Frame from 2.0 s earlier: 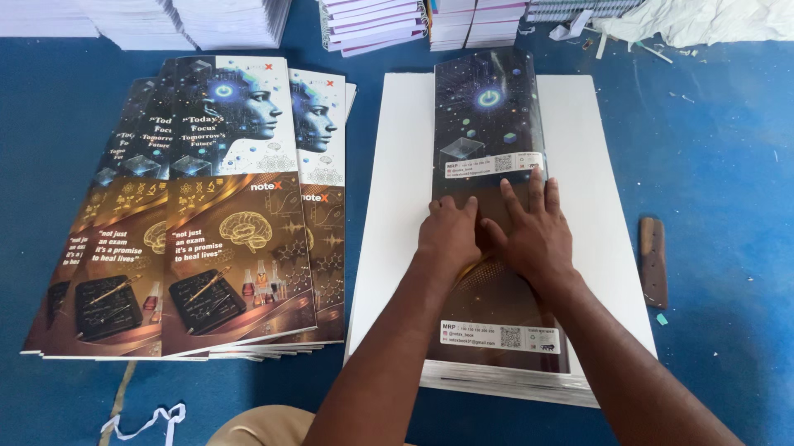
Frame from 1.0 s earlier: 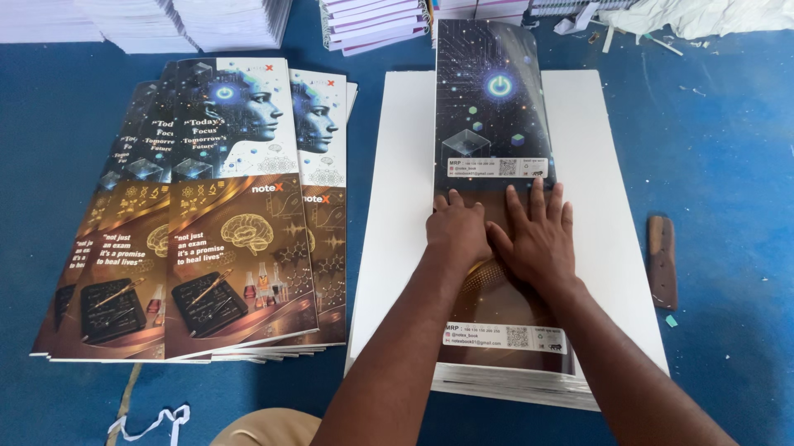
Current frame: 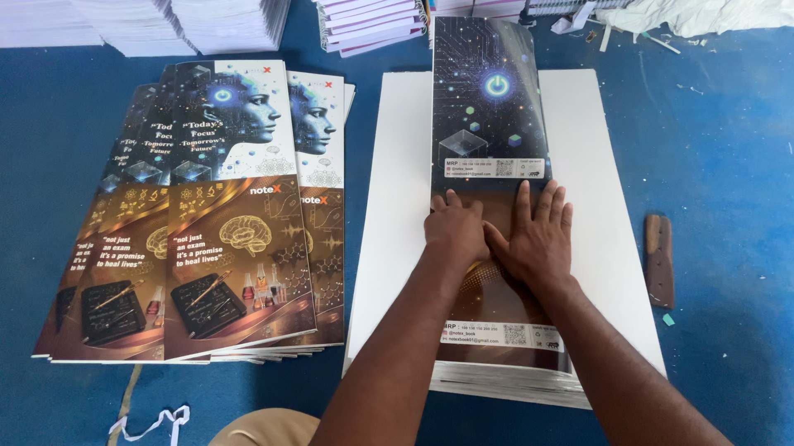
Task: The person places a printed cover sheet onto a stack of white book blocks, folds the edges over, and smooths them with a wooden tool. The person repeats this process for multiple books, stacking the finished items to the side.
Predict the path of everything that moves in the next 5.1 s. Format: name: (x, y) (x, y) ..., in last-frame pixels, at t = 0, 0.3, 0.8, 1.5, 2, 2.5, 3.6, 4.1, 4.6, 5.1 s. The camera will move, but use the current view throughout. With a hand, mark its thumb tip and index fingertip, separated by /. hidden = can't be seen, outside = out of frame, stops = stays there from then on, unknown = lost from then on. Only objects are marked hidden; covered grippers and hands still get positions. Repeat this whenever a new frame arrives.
wooden creasing tool: (659, 260) (659, 260) (659, 260) (659, 260) (659, 260) (655, 259) (541, 246) (544, 265) (555, 246) (549, 214)
left hand: (482, 246)/(473, 207) (481, 251)/(482, 200) (486, 281)/(479, 199) (488, 281)/(488, 199) (486, 282)/(487, 199) (482, 280)/(487, 200) (484, 280)/(486, 202) (487, 282)/(487, 204) (492, 287)/(487, 197) (492, 287)/(486, 194)
right hand: (485, 224)/(529, 183) (484, 224)/(530, 183) (508, 213)/(543, 176) (550, 201)/(571, 178) (631, 226)/(640, 224) (648, 257)/(673, 257) (542, 255)/(528, 233) (546, 274)/(529, 247) (557, 251)/(546, 227) (555, 222)/(545, 199)

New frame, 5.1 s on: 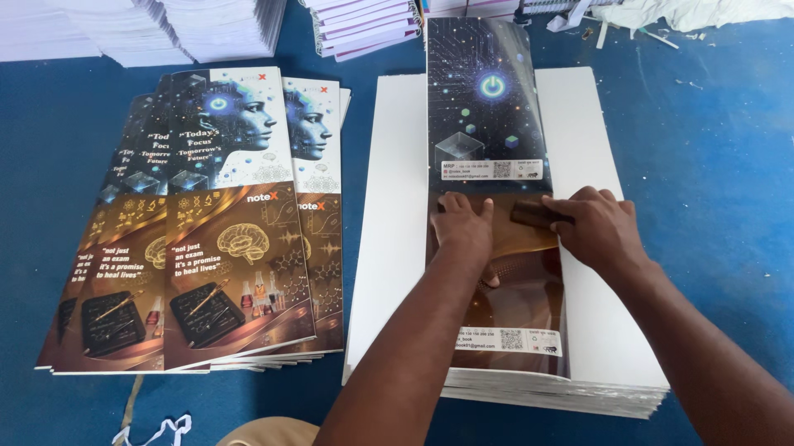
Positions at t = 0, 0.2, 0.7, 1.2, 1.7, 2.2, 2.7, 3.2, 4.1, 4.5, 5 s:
wooden creasing tool: (552, 217) (555, 209) (551, 194) (550, 180) (548, 160) (549, 146) (547, 133) (551, 119) (550, 99) (551, 91) (551, 84)
right hand: (558, 224)/(548, 201) (559, 216)/(549, 193) (552, 199)/(544, 177) (550, 188)/(547, 164) (550, 169)/(548, 146) (551, 156)/(549, 133) (553, 145)/(552, 122) (552, 133)/(554, 109) (550, 111)/(554, 90) (550, 105)/(555, 85) (550, 94)/(555, 75)

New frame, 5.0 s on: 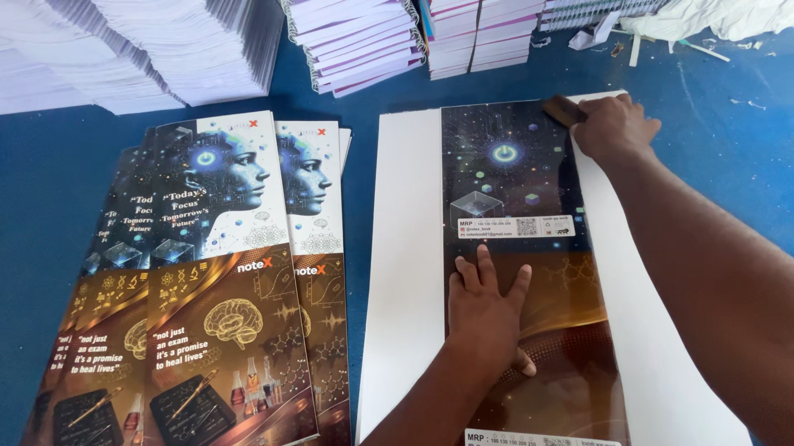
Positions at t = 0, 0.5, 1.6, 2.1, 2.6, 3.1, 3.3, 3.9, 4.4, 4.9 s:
wooden creasing tool: (578, 120) (580, 113) (578, 152) (578, 171) (583, 195) (585, 215) (587, 219) (594, 237) (594, 257) (591, 276)
right hand: (576, 129)/(580, 106) (578, 118)/(583, 98) (579, 156)/(572, 136) (579, 177)/(572, 155) (582, 203)/(576, 177) (588, 223)/(581, 196) (590, 230)/(582, 202) (594, 246)/(584, 218) (594, 265)/(585, 234) (596, 288)/(585, 256)

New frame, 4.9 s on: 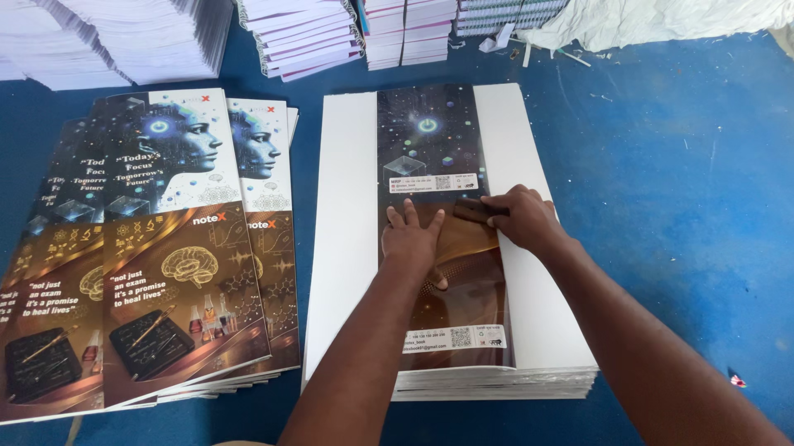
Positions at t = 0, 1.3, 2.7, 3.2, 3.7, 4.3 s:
wooden creasing tool: (489, 214) (498, 249) (499, 285) (500, 300) (502, 317) (506, 336)
right hand: (492, 223)/(485, 199) (498, 258)/(491, 233) (504, 295)/(489, 274) (502, 307)/(487, 286) (507, 324)/(492, 306) (508, 341)/(487, 322)

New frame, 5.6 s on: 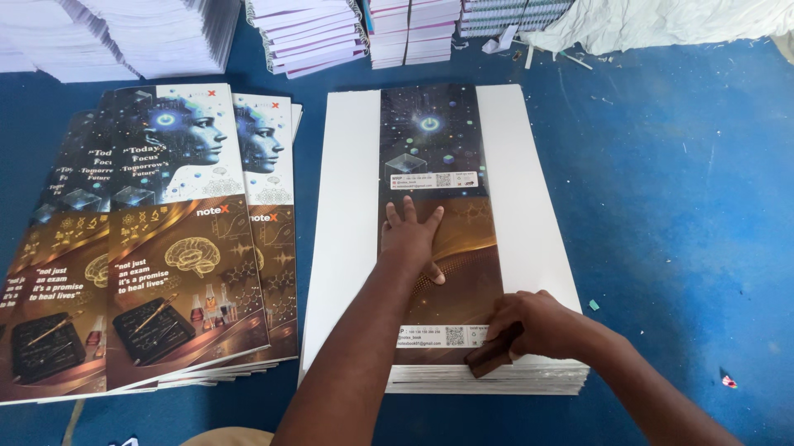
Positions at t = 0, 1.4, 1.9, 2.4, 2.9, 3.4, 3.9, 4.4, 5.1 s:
wooden creasing tool: (502, 348) (585, 236) (583, 250) stops
left hand: (437, 287)/(440, 206) (438, 285)/(438, 207) (438, 286)/(438, 209) (439, 285)/(438, 209) (436, 285)/(432, 210) (441, 281)/(426, 249) (444, 260)/(432, 255) (508, 278)/(451, 232) (495, 254)/(441, 213)
right hand: (510, 357)/(488, 340) (592, 239)/(596, 223) (592, 246)/(598, 230) (540, 233)/(544, 217) (497, 256)/(511, 236) (493, 256)/(506, 240) (496, 248)/(496, 245) (506, 226)/(498, 248) (503, 230)/(497, 241)

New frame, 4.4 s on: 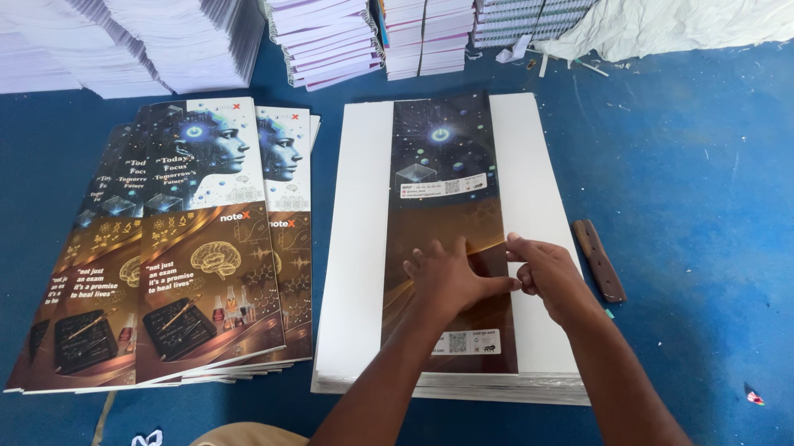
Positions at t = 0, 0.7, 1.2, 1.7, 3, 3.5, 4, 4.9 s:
folded printed notebook cover: (447, 213) (442, 215) (422, 212) (387, 217) (278, 196) (221, 220) (215, 224) (187, 226)
left hand: (515, 289)/(460, 244) (500, 266)/(449, 225) (455, 249)/(422, 221) (388, 240)/(377, 216) (223, 248)/(205, 192) (174, 273)/(159, 223) (171, 284)/(170, 258) (183, 284)/(137, 262)
right hand: (514, 238)/(507, 260) (511, 242)/(505, 253) (515, 267)/(526, 254) stops

